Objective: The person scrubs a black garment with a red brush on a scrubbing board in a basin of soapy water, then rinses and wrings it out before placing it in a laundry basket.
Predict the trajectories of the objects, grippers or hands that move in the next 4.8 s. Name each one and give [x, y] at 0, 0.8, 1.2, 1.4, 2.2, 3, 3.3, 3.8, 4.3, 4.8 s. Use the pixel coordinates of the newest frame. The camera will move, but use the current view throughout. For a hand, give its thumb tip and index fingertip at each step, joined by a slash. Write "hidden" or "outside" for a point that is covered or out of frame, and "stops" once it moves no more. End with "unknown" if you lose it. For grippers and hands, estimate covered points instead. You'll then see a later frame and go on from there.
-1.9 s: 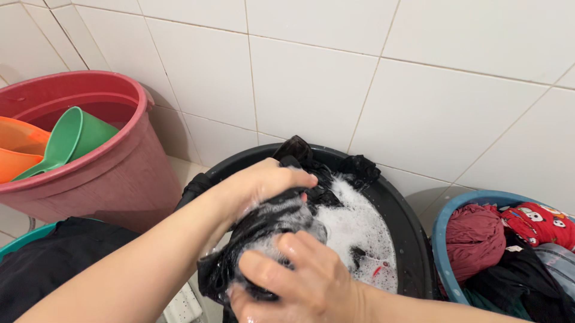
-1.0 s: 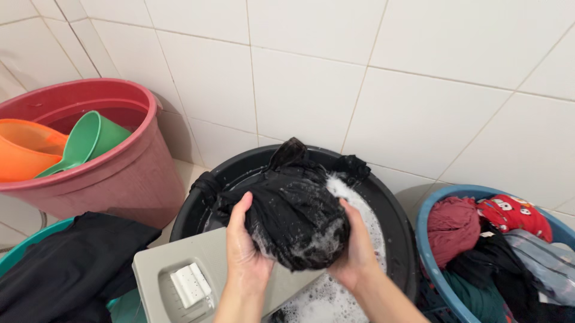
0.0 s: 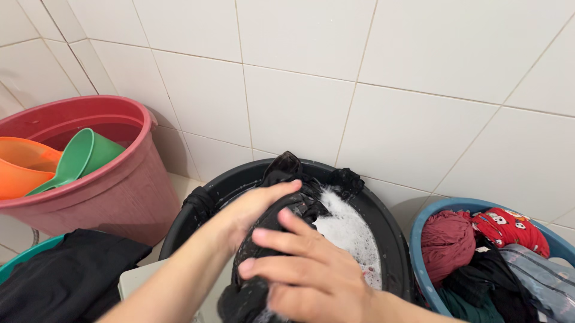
plain black garment: [270, 242] [271, 235] [289, 226] [295, 244] [256, 233] [264, 254] [383, 229] [520, 315] [532, 287] [532, 287]
left hand: [296, 182]/[301, 207] [274, 170]/[273, 182] [307, 195]/[291, 198] [293, 238]/[291, 241] [277, 180]/[273, 197] [283, 202]/[278, 215] [334, 193]/[344, 212] [379, 230]/[367, 233] [279, 235]/[269, 227] [199, 250]/[184, 237]
right hand: [273, 295]/[278, 291] [272, 277]/[260, 259] [310, 221]/[267, 227] [307, 227]/[275, 220] [235, 275]/[241, 285] [275, 298]/[271, 289] [430, 203]/[440, 192] [525, 244]/[553, 233] [442, 229]/[450, 213] [296, 214]/[302, 197]

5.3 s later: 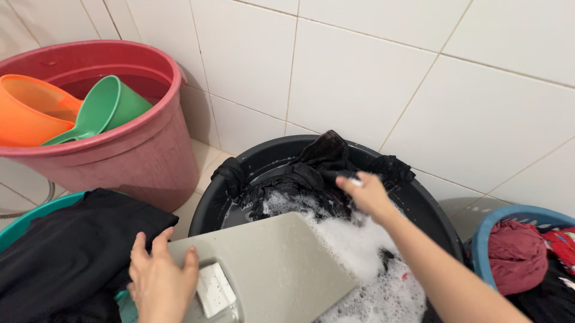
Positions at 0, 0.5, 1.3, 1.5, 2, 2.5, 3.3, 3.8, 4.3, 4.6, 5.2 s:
white soap bar: [214, 289] [214, 289] [272, 270] [285, 266] [315, 257] [422, 240] [411, 253] [425, 252] [417, 252] [420, 246] [423, 269]
black garment with white lettering: hidden hidden hidden hidden hidden hidden hidden hidden [392, 263] [398, 231] [415, 239]
black garment with small white tag: [314, 178] [301, 197] [297, 212] [297, 212] [297, 212] [296, 211] [354, 178] [317, 190] [314, 199] [314, 199] [303, 191]
left hand: [193, 252]/[168, 230] [170, 259]/[161, 239] [158, 246]/[162, 245] [157, 246]/[161, 243] [220, 248]/[208, 227] [351, 206]/[318, 177] [310, 112]/[330, 106] [309, 95]/[313, 106] [384, 270]/[381, 254] [396, 217]/[399, 216] [322, 214]/[326, 210]
right hand: [340, 182]/[350, 190] [326, 140]/[322, 158] [187, 321]/[187, 259] [193, 317]/[182, 285] [324, 254]/[317, 234] [435, 222]/[428, 226] [420, 226]/[408, 224] [437, 229]/[427, 225] [423, 231]/[415, 229] [426, 221]/[414, 226] [410, 234]/[404, 241]

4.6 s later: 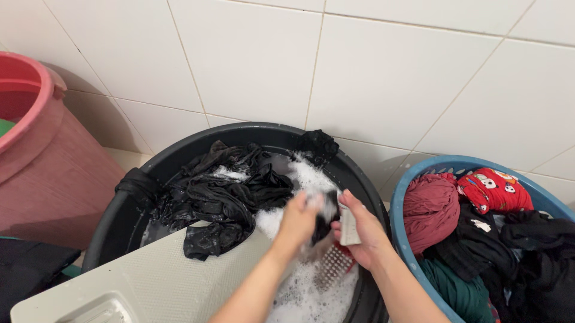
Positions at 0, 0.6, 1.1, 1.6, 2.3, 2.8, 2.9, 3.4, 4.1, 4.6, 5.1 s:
white soap bar: [349, 224] [354, 247] [345, 244] [331, 247] [319, 251] [315, 245] [320, 245] [322, 242] [334, 210] [336, 246] [313, 245]
black garment with white lettering: [323, 214] [342, 218] [337, 214] [321, 219] [304, 223] [262, 200] [261, 214] [261, 213] [269, 140] [216, 260] [222, 269]
black garment with small white tag: [220, 199] [223, 190] [210, 168] [200, 178] [183, 174] [193, 177] stops
left hand: [319, 201]/[323, 198] [252, 210]/[257, 204] [206, 135]/[211, 128] [248, 183]/[246, 177] [151, 99]/[158, 110] [287, 125]/[287, 134] [268, 180]/[262, 176] [236, 198]/[230, 192] [197, 31]/[220, 40] [101, 250]/[96, 220] [191, 229]/[191, 243]
right hand: [348, 198]/[340, 204] [336, 215]/[334, 222] [332, 208]/[328, 215] [320, 212]/[316, 220] [307, 216]/[301, 222] [313, 212]/[300, 218] [316, 216]/[305, 218] [314, 213]/[306, 216] [309, 198]/[305, 191] [318, 210]/[313, 202] [288, 246]/[282, 231]

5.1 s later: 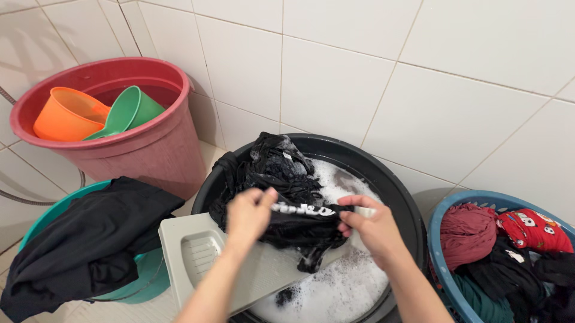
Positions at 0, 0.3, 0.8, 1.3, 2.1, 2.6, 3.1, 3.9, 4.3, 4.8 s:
white soap bar: [361, 220] [348, 244] [336, 229] [303, 209] [304, 204] [304, 200] [486, 123] [313, 257] [329, 241] [350, 219]
black garment with white lettering: [292, 224] [252, 239] [262, 240] [251, 233] [248, 229] [263, 233] [341, 171] [271, 235] [292, 213] [252, 165]
left hand: [275, 193]/[270, 205] [198, 182]/[195, 185] [218, 195]/[218, 191] [205, 191]/[203, 191] [213, 196]/[209, 196] [245, 198]/[247, 192] [249, 158]/[261, 159] [287, 209]/[309, 234] [308, 149]/[313, 160] [225, 84]/[253, 96]
right hand: [342, 217]/[338, 206] [335, 255]/[331, 251] [331, 234]/[331, 226] [305, 224]/[306, 224] [291, 164]/[304, 148] [295, 198]/[295, 193] [500, 75]/[492, 73] [297, 264]/[294, 263] [325, 236]/[323, 198] [293, 218]/[294, 206]

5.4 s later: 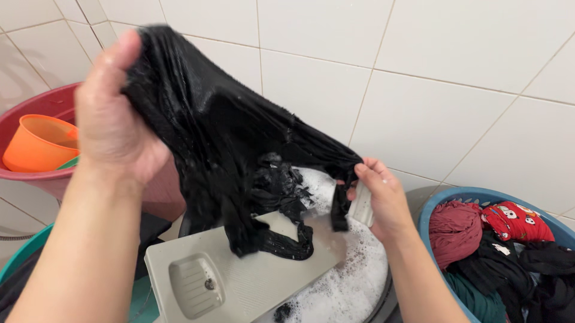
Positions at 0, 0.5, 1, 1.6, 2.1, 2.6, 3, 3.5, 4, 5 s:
white soap bar: [362, 204] [348, 231] [345, 238] [289, 226] hidden hidden hidden [310, 234] [295, 225] [259, 202]
black garment with white lettering: [234, 144] [253, 240] [260, 239] [251, 236] [263, 241] [266, 237] [266, 241] [278, 252] [260, 233] [276, 245]
left hand: [129, 43]/[163, 57] [257, 235]/[267, 242] [259, 225]/[268, 227] [278, 225]/[295, 221] [298, 228]/[316, 224] [305, 231]/[321, 235] [307, 233]/[320, 234] [264, 225]/[281, 233] [238, 207]/[253, 208] [266, 215]/[270, 218]
right hand: [358, 166]/[355, 164] [348, 207]/[344, 210] [350, 221]/[350, 219] [273, 222]/[281, 201] [316, 210]/[308, 205] [316, 207]/[311, 214] [313, 215]/[305, 216] [299, 214]/[302, 221] [286, 265]/[291, 254] [285, 218]/[291, 207]

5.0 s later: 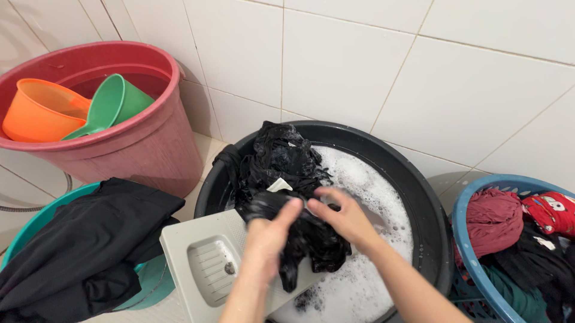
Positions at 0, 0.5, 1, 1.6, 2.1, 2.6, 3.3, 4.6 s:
black garment with white lettering: [301, 233] [293, 233] [289, 229] [278, 229] [300, 232] [339, 197] [269, 234] [346, 249]
left hand: [292, 201]/[294, 204] [284, 207]/[297, 210] [299, 219]/[309, 225] [261, 204]/[268, 217] [285, 218]/[297, 217] [297, 141]/[309, 145] [291, 252]/[278, 247] [264, 225]/[274, 213]
right hand: [312, 205]/[316, 193] [261, 267]/[283, 261] [281, 226]/[303, 236] [281, 242]/[288, 224] [271, 243]/[277, 245] [410, 147]/[411, 180] [332, 235]/[325, 228] [408, 220]/[410, 200]

